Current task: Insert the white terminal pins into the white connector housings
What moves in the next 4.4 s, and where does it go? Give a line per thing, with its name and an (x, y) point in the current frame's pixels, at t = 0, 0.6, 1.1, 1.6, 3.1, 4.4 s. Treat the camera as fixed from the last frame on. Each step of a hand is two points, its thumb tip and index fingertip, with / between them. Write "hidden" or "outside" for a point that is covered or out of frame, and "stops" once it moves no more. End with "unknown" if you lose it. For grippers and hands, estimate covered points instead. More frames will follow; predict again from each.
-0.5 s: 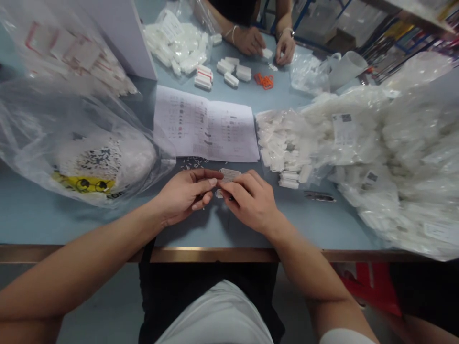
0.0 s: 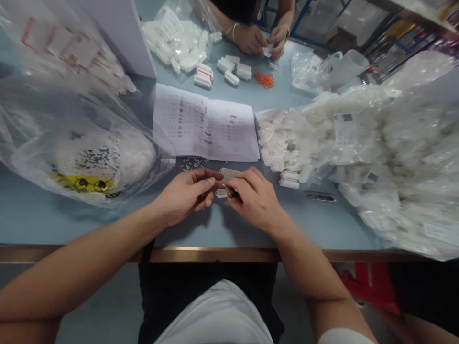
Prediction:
black tweezers: (232, 193) (230, 202) (231, 205) (239, 193) (234, 199) (236, 205)
right hand: (232, 188)/(228, 190) (231, 195)/(227, 195) (231, 200)/(227, 195) (238, 188)/(230, 183) (237, 193)/(234, 196) (236, 200)/(230, 197)

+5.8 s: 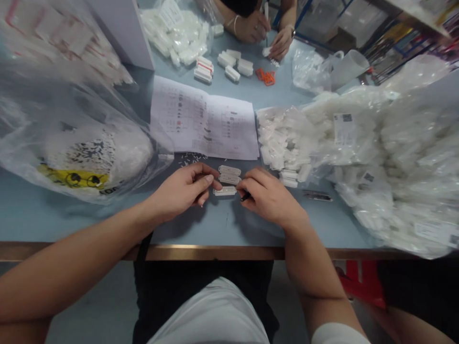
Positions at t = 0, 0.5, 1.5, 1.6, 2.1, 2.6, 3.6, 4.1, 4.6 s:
black tweezers: (245, 196) (238, 199) (247, 197) (245, 198) (240, 200) (243, 195) (240, 198) (242, 205) (246, 202)
left hand: (215, 177)/(217, 178) (215, 178)/(216, 178) (222, 178)/(219, 184) (221, 180)/(221, 181) (226, 183)/(223, 188) (227, 186)/(219, 181) (216, 172)/(215, 178) (216, 171)/(214, 177) (212, 176)/(213, 173)
right hand: (246, 191)/(240, 195) (239, 194)/(236, 195) (244, 187)/(235, 188) (241, 187)/(232, 187) (230, 189)/(223, 187) (228, 193)/(222, 193) (239, 194)/(235, 195) (240, 200)/(233, 198) (241, 199)/(232, 197)

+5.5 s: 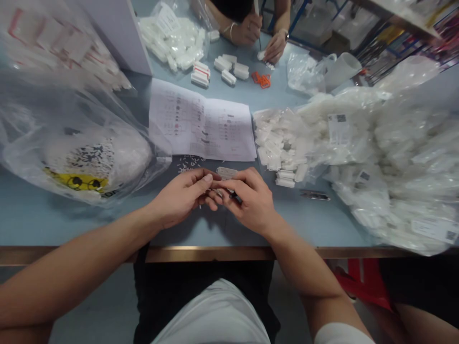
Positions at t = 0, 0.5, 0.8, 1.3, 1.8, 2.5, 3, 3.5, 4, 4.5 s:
black tweezers: (233, 195) (230, 197) (233, 196) (231, 197) (237, 196) (232, 199) (231, 200) (234, 205) (237, 194) (225, 198)
left hand: (219, 176)/(221, 183) (219, 180)/(225, 182) (220, 180)/(225, 181) (225, 186)/(220, 188) (223, 186)/(220, 189) (213, 171)/(210, 180) (214, 173)/(211, 181) (212, 173)/(211, 178) (210, 179)/(214, 176) (217, 177)/(222, 183)
right hand: (223, 191)/(217, 186) (221, 190)/(217, 189) (224, 190)/(219, 190) (228, 188)/(217, 182) (229, 187)/(220, 184) (233, 192)/(229, 193) (232, 194)/(229, 196) (233, 200)/(226, 196) (236, 188)/(226, 185) (222, 189)/(218, 188)

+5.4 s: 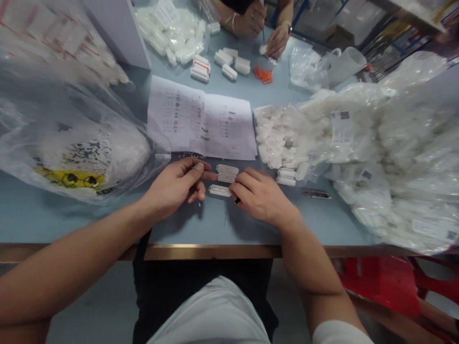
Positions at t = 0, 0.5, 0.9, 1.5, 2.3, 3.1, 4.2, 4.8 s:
left hand: (204, 164)/(208, 170) (206, 167)/(211, 172) (207, 167)/(210, 172) (213, 167)/(212, 180) (221, 179)/(219, 184) (217, 172)/(216, 181) (208, 176)/(214, 174) (215, 179)/(219, 178)
right hand: (235, 191)/(234, 193) (233, 192)/(233, 195) (231, 199)/(230, 200) (230, 198)/(231, 199) (231, 186)/(223, 184) (236, 189)/(230, 192) (233, 202)/(230, 199) (230, 188)/(221, 185)

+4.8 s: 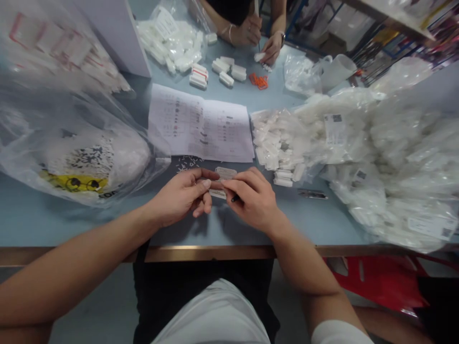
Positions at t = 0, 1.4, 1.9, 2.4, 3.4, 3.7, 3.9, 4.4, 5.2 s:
black tweezers: (235, 198) (236, 196) (234, 194) (233, 196) (233, 202) (232, 203) (236, 202) (237, 199) (222, 196)
left hand: (214, 181)/(218, 180) (222, 183)/(217, 192) (223, 185)/(218, 192) (221, 186)/(219, 193) (214, 177)/(213, 183) (213, 177)/(212, 184) (213, 176)/(213, 182) (206, 179)/(210, 175) (217, 177)/(225, 182)
right hand: (229, 189)/(220, 187) (226, 188)/(218, 184) (228, 189)/(222, 189) (227, 189)/(223, 191) (234, 196)/(232, 197) (232, 196)/(230, 198) (234, 197)/(231, 197) (236, 194)/(228, 191) (218, 190)/(217, 194)

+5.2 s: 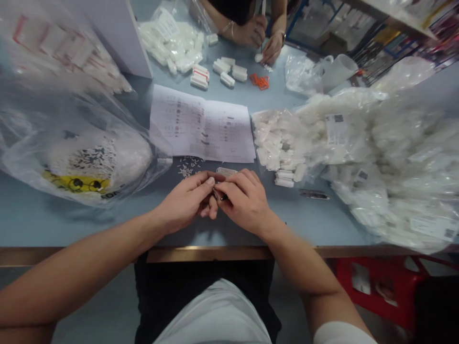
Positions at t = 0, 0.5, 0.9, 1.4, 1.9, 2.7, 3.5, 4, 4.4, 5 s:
black tweezers: (223, 196) (235, 192) (231, 195) (233, 196) (232, 199) (234, 201) (234, 199) (233, 200) (245, 196) (245, 194)
left hand: (219, 177)/(226, 182) (224, 181)/(221, 187) (224, 184)/(221, 189) (223, 184)/(220, 186) (224, 189)/(222, 194) (226, 193)/(222, 199) (220, 187)/(216, 190) (218, 185)/(215, 190) (215, 179)/(215, 183) (213, 177)/(215, 179)
right hand: (219, 191)/(218, 194) (229, 186)/(225, 188) (230, 188)/(222, 187) (230, 192)/(219, 184) (229, 190)/(223, 190) (227, 195)/(224, 195) (235, 193)/(235, 195) (235, 194)/(233, 197) (246, 193)/(241, 193) (246, 194)/(240, 193)

